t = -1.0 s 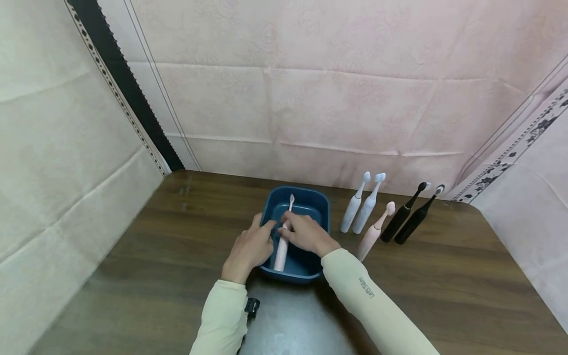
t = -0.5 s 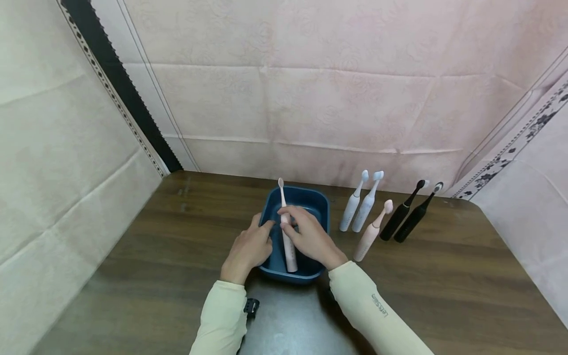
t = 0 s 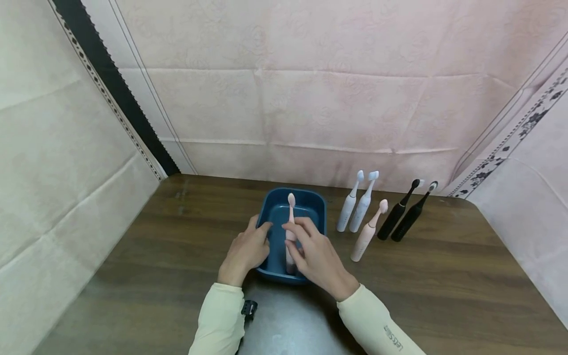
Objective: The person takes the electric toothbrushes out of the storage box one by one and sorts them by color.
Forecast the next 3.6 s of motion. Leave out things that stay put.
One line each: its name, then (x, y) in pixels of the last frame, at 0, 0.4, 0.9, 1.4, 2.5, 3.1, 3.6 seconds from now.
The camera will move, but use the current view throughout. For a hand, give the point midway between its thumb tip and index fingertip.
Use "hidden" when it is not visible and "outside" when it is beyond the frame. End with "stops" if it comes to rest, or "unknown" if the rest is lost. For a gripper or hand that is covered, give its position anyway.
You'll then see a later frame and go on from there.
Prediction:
pink electric toothbrush: (291, 240) (295, 245) (310, 236) (336, 236) (401, 230) (384, 226) (383, 227)
right hand: (282, 235) (284, 245) (301, 236) (328, 236) (394, 225) (381, 222) (378, 224)

